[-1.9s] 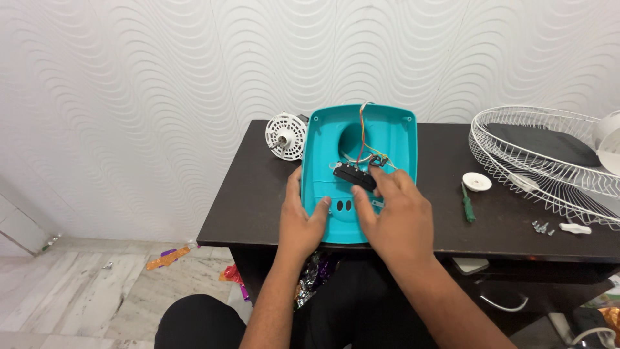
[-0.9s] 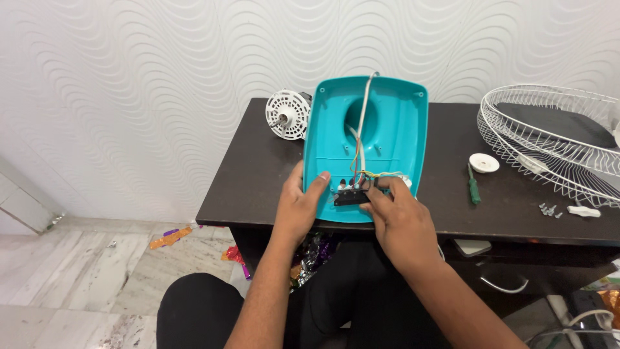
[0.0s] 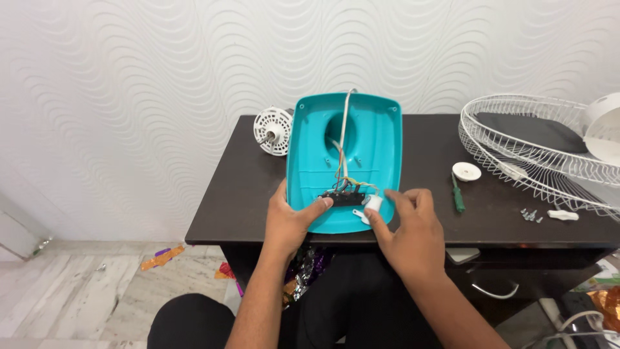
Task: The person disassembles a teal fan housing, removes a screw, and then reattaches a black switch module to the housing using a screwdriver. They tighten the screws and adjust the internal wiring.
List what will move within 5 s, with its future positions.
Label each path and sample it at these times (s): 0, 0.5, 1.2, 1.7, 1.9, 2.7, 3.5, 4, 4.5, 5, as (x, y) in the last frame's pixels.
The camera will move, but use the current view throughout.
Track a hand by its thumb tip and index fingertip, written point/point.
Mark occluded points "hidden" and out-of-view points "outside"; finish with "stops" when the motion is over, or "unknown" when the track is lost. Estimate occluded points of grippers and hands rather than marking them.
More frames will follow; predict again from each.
teal fan base housing: (344, 163) (342, 162) (344, 160) (346, 160) (343, 160) (341, 163) (347, 149) (347, 148) (350, 144) (351, 144)
black switch module: (344, 199) (342, 197) (344, 199) (347, 198) (346, 197) (346, 198) (351, 187) (353, 185) (355, 180) (355, 181)
white cylindrical capacitor: (373, 206) (373, 204) (384, 214) (407, 176) (404, 184) (353, 134) (340, 124) stops
left hand: (329, 202)/(317, 180) (329, 201)/(315, 181) (330, 202)/(317, 182) (332, 201)/(313, 178) (332, 201)/(314, 179) (332, 202)/(317, 181) (337, 192)/(323, 174) (340, 191)/(329, 170) (342, 186)/(331, 164) (340, 186)/(331, 165)
right hand: (367, 214)/(389, 194) (367, 213)/(387, 203) (376, 218)/(395, 196) (409, 186)/(418, 151) (407, 194)/(409, 156) (360, 142)/(367, 130) (415, 178)/(413, 171) (529, 224)/(533, 223) (543, 233)/(551, 220) (540, 232)/(545, 221)

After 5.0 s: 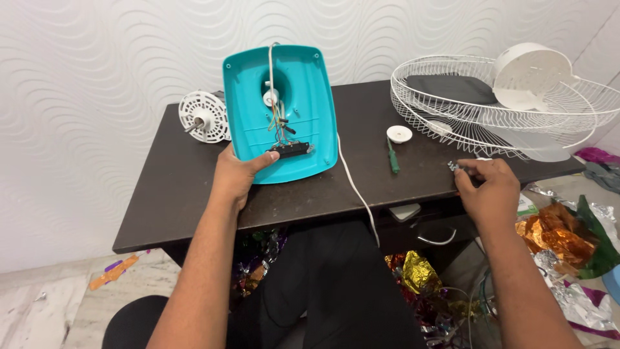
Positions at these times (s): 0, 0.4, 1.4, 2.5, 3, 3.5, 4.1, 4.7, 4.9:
small metal screw: (457, 168) (456, 162) (326, 113) (306, 140) (303, 140) stops
left hand: (276, 157)/(265, 138) (275, 152)/(263, 132) (273, 147)/(263, 130) stops
right hand: (458, 171)/(461, 161) (461, 166)/(462, 159) (329, 119)/(331, 113) (307, 141)/(312, 136) (305, 141)/(312, 133) (305, 141)/(312, 135) (303, 140)/(307, 135) stops

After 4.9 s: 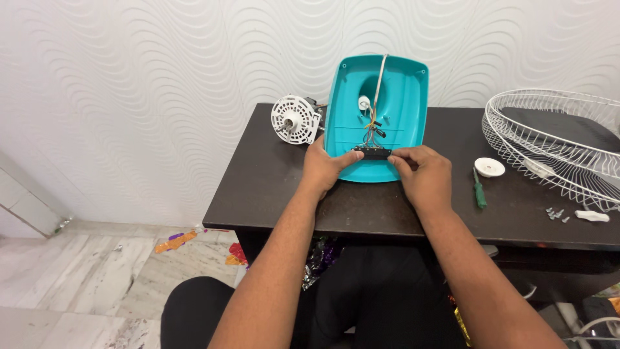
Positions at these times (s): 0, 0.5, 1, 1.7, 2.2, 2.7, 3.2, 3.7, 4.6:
right hand: (391, 158)/(396, 152) (394, 158)/(397, 153) (395, 159)/(398, 152) (395, 158)/(399, 160) (394, 160)/(397, 155) (394, 159)/(398, 158) (393, 159)/(398, 155) (392, 159)/(398, 155) (404, 154)/(401, 152)

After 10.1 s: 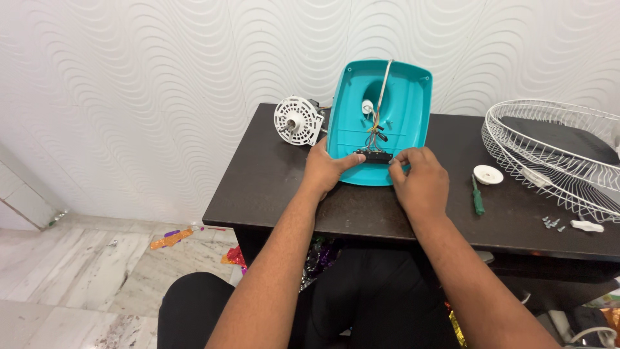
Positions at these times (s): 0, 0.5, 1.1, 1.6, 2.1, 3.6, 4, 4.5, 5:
right hand: (395, 164)/(399, 164) (396, 159)/(402, 164) (396, 161)/(401, 163) (398, 158)/(405, 165) (396, 161)/(403, 164) (399, 157)/(404, 158) (396, 157)/(405, 158) (488, 187)/(489, 182) (554, 231)/(563, 225)

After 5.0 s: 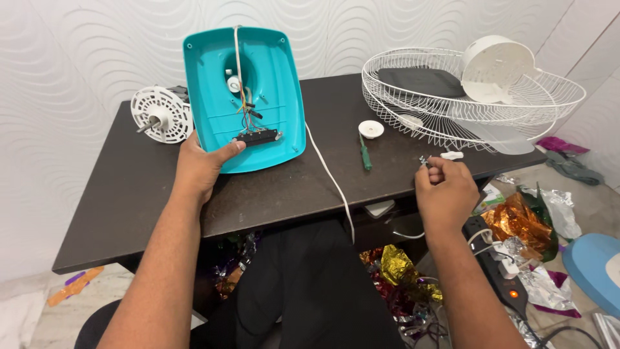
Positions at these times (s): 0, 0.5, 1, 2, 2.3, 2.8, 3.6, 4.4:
black switch module: (257, 138) (258, 139) (258, 139) (248, 149) (252, 148) stops
small metal screw: (426, 164) (422, 162) (367, 155) (231, 139) (235, 137) (241, 136) (232, 144) (233, 145)
left hand: (242, 146)/(229, 126) (243, 147)/(231, 128) (244, 147)/(232, 128) (235, 150)/(230, 130) (235, 146)/(228, 128) (235, 138)/(230, 130) stops
right hand: (425, 169)/(431, 161) (424, 166)/(429, 164) (416, 178)/(419, 181) (232, 143)/(232, 136) (236, 140)/(237, 135) (239, 140)/(244, 133) (238, 147)/(238, 137) (239, 149)/(237, 140)

